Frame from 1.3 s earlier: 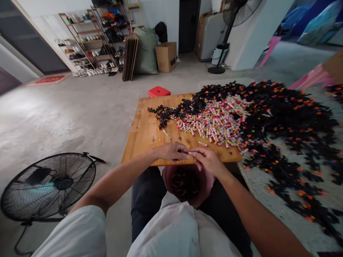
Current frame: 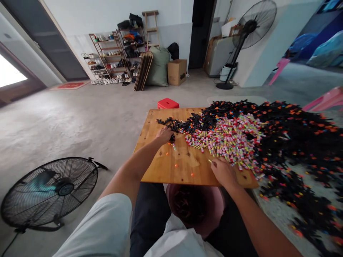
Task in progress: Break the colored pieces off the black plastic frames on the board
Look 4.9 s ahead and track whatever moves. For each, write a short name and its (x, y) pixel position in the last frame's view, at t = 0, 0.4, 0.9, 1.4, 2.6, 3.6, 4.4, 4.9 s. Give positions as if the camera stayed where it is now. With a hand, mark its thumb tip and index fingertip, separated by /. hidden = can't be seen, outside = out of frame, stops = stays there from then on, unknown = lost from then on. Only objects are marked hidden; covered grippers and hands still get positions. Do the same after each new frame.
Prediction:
black plastic frame: (169, 133) (191, 159) (196, 163) (194, 165) hidden hidden hidden hidden
black plastic frame: (172, 139) (172, 139) (172, 139) (172, 139) hidden (187, 157) (191, 167) (191, 173)
small pink and white tube: (211, 161) (202, 159) (205, 163) (203, 166) hidden hidden hidden hidden
small pink and white tube: hidden hidden hidden hidden (178, 147) (196, 157) (199, 164) (198, 168)
left hand: (172, 136)/(174, 134) (189, 160)/(193, 157) (198, 169)/(199, 158) (198, 172)/(198, 163) unknown
right hand: (212, 163)/(211, 165) (204, 161)/(203, 159) (207, 164)/(204, 161) (206, 170)/(200, 165) (176, 148)/(178, 148) (200, 159)/(196, 154) (202, 161)/(199, 161) (200, 167)/(197, 167)

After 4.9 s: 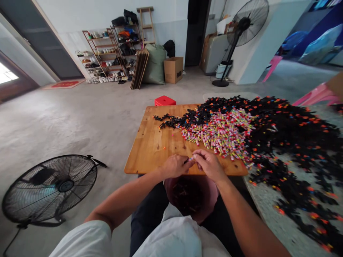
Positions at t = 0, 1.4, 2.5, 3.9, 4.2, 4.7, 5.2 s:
black plastic frame: hidden (180, 144) (185, 151) (185, 153) (185, 154) stops
small pink and white tube: hidden (187, 145) (195, 154) (195, 154) (194, 154) stops
left hand: (194, 163)/(187, 170) (180, 148)/(181, 142) (190, 157)/(189, 147) (191, 158)/(188, 148) (190, 159)/(187, 151) stops
right hand: (194, 156)/(192, 157) (187, 149)/(186, 147) (199, 153)/(196, 155) (199, 151)/(196, 153) (198, 150)/(195, 153) (196, 150)/(193, 153) (195, 152)/(194, 154)

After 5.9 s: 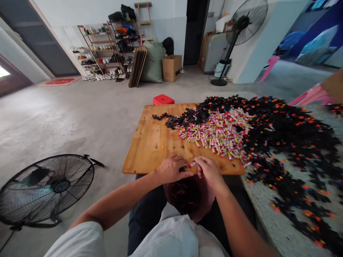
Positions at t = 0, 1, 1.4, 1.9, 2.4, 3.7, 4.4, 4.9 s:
black plastic frame: hidden (172, 136) (177, 142) (187, 153) (189, 154) (184, 169) (184, 168) (187, 167)
small pink and white tube: hidden (197, 148) (195, 145) (198, 150) (199, 154) (195, 161) (194, 163) (196, 164)
left hand: (191, 170)/(187, 163) (171, 139)/(171, 138) (180, 144)/(179, 143) (196, 156)/(192, 156) (197, 158)/(195, 159) (194, 165)/(183, 169) (194, 167)/(181, 168) (196, 172)/(181, 169)
right hand: (195, 159)/(194, 165) (192, 148)/(192, 151) (196, 145)/(195, 145) (201, 149)/(199, 149) (200, 151)/(199, 154) (194, 153)/(194, 160) (194, 157)/(194, 163) (196, 159)/(195, 163)

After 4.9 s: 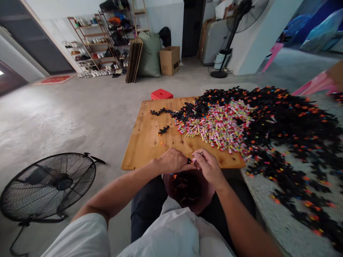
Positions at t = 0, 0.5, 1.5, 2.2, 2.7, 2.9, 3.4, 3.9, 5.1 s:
black plastic frame: (186, 162) (180, 158) (188, 156) (191, 157) (192, 158) (195, 177) (189, 165) stops
small pink and white tube: (195, 159) (203, 158) (198, 157) (200, 157) (202, 156) (202, 152) (199, 161) (197, 162) (198, 163)
left hand: (195, 167)/(181, 164) (188, 160)/(181, 166) (191, 158)/(192, 159) (193, 159)/(195, 160) (201, 166)/(200, 172) (201, 173)/(201, 176) (194, 169)/(196, 165) (192, 166)/(194, 163) (199, 167)/(192, 174)
right hand: (195, 154)/(194, 158) (206, 154)/(204, 155) (201, 155)/(198, 158) (202, 154)/(199, 158) (200, 152)/(199, 158) (205, 150)/(202, 154) (202, 164)/(198, 159) stops

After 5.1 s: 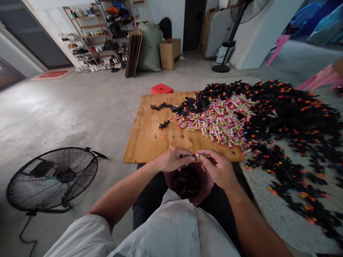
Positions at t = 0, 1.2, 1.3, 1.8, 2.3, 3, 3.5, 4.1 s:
black plastic frame: (165, 124) (165, 124) (165, 124) (165, 124) (166, 124) (166, 132) (173, 140) (177, 144)
small pink and white tube: hidden hidden hidden hidden (184, 128) (185, 131) (185, 138) (186, 142)
left hand: (198, 159)/(192, 166) (198, 161)/(196, 164) (198, 163)/(196, 162) (171, 135)/(172, 133) (168, 129)/(166, 127) (174, 136)/(171, 137) (181, 144)/(182, 139) (184, 150)/(183, 149)
right hand: (201, 156)/(197, 154) (202, 160)/(198, 158) (202, 158)/(198, 157) (193, 172)/(191, 172) (186, 129)/(185, 126) (185, 132)/(185, 133) (186, 141)/(184, 138) (192, 145)/(185, 141)

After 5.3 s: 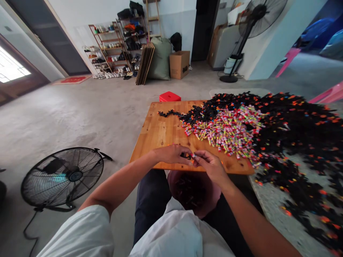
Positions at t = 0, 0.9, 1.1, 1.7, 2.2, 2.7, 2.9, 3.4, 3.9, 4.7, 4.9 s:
black plastic frame: (186, 155) (176, 164) (181, 167) hidden hidden hidden hidden hidden hidden hidden hidden
black plastic frame: hidden hidden hidden hidden hidden (174, 141) (171, 142) (172, 142) (180, 147) (194, 156) (194, 155)
small bunch of black plastic frames: (167, 114) (167, 114) (167, 114) (170, 120) (172, 125) (179, 131) stops
small pink and white tube: (195, 156) (193, 160) (193, 166) hidden hidden hidden hidden hidden hidden hidden hidden
small pink and white tube: hidden hidden hidden hidden hidden (197, 146) (195, 148) (196, 143) (196, 149) (201, 154) (201, 154)
left hand: (193, 165)/(193, 161) (190, 162)/(187, 167) (190, 167)/(185, 171) unknown
right hand: (195, 157)/(194, 155) (194, 162)/(191, 160) (193, 167)/(191, 169) (191, 137)/(189, 133) (191, 142)/(189, 140) (199, 149)/(197, 148) (199, 150)/(198, 150) (194, 146)/(194, 148) (198, 151)/(196, 149) (204, 154)/(201, 154) (204, 154)/(202, 155)

